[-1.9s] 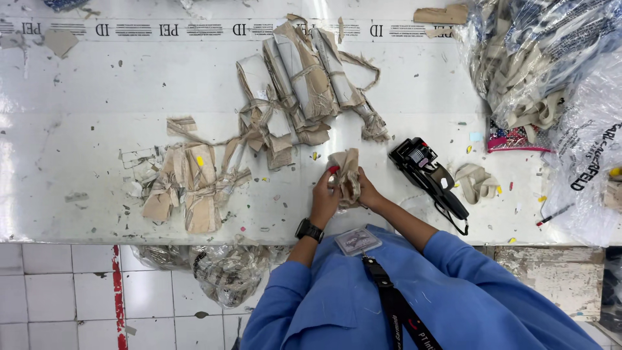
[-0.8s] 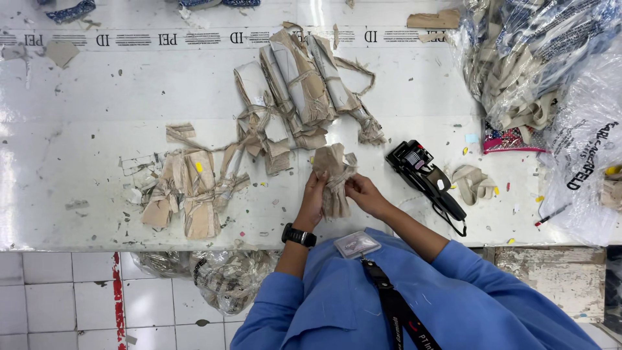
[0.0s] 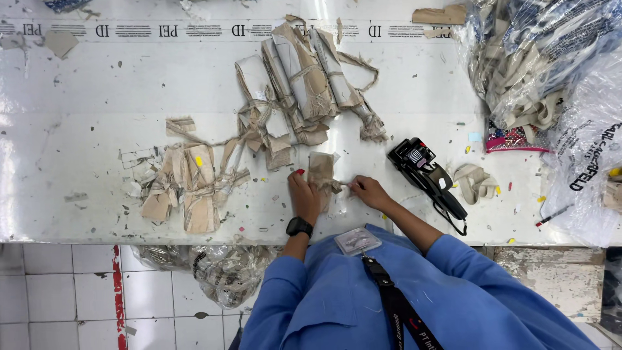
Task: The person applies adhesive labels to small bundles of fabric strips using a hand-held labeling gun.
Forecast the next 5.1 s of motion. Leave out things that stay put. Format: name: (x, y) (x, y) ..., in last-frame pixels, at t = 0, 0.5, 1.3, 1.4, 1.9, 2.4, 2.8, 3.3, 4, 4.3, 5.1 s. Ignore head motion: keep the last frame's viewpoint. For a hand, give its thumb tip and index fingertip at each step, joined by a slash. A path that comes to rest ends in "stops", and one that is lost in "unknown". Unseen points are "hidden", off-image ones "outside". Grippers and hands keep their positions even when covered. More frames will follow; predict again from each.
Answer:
small tied beige fabric bundle: (322, 181) (324, 181) (329, 180) (328, 184) (335, 189) (340, 182) (329, 205) (326, 186) (450, 63) stops
long tied beige fabric bundle with white paper: (365, 112) (365, 112) (365, 112) (365, 112) (365, 112) (365, 112) (365, 112) (365, 112) (365, 112) (361, 129) (319, 183)
left hand: (307, 180)/(304, 171) (315, 176)/(316, 176) (256, 171)/(249, 168) (259, 171)/(251, 169) (322, 178)/(317, 164) (328, 201)/(327, 188) (327, 197)/(335, 192) (310, 180)/(312, 179) (232, 174)/(218, 163) (255, 179)/(231, 166) (291, 157)/(329, 169)
right hand: (351, 184)/(353, 190) (355, 181)/(358, 188) (376, 188)/(379, 201) (372, 191)/(376, 202) (329, 198)/(331, 195) (335, 194)/(331, 190) (330, 205)/(330, 208) (346, 199)/(344, 199) (403, 104)/(399, 88) (360, 155)/(357, 145) (349, 186)/(351, 182)

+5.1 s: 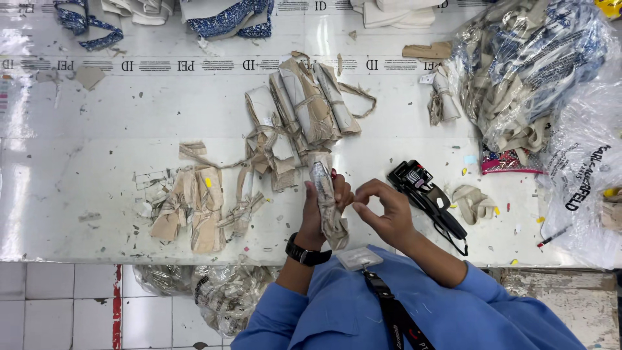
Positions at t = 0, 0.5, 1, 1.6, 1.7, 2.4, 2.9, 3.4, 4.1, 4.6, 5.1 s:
long tied beige fabric bundle with white paper: (327, 201) (335, 203) (344, 199) (342, 195) (341, 195) (325, 191) (344, 190) (331, 184) (352, 181) (359, 179) (368, 181)
left hand: (301, 177)/(336, 188) (308, 172)/(339, 190) (331, 171)/(324, 157) (325, 174)/(310, 159) (325, 175)/(311, 157) (301, 175)/(309, 153) (326, 171)/(325, 154) (311, 167)/(316, 156) (361, 184)/(344, 167) (371, 205)/(351, 170) (366, 203)/(353, 169)
right hand: (354, 204)/(356, 200) (352, 195)/(351, 191) (374, 197)/(377, 220) (355, 200)/(358, 197) (359, 197)/(360, 198) (450, 185)/(444, 203) (389, 189)/(379, 191) (402, 166)/(415, 163) (365, 208)/(364, 175) (372, 206)/(367, 171) (373, 201)/(367, 169)

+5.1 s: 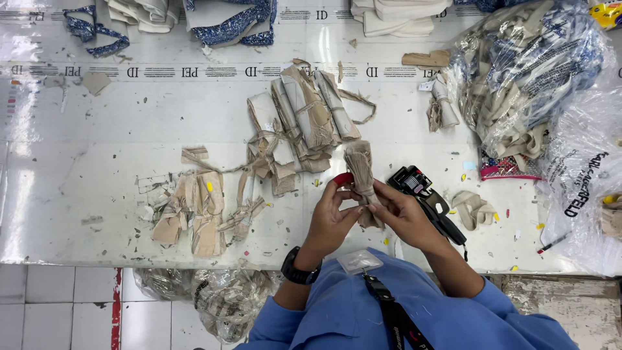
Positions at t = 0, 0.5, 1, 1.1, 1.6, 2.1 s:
long tied beige fabric bundle with white paper: (364, 187) (365, 189) (363, 187) (362, 186) (337, 182) (345, 183)
left hand: (363, 209)/(350, 176) (368, 210)/(350, 176) (358, 199)/(350, 186) (351, 198)/(346, 185) (327, 188)/(338, 171) (340, 191)/(345, 180)
right hand: (369, 207)/(363, 176) (371, 208)/(361, 184) (364, 197)/(363, 180) (361, 197)/(361, 179) (360, 189)/(352, 182) (352, 193)/(354, 193)

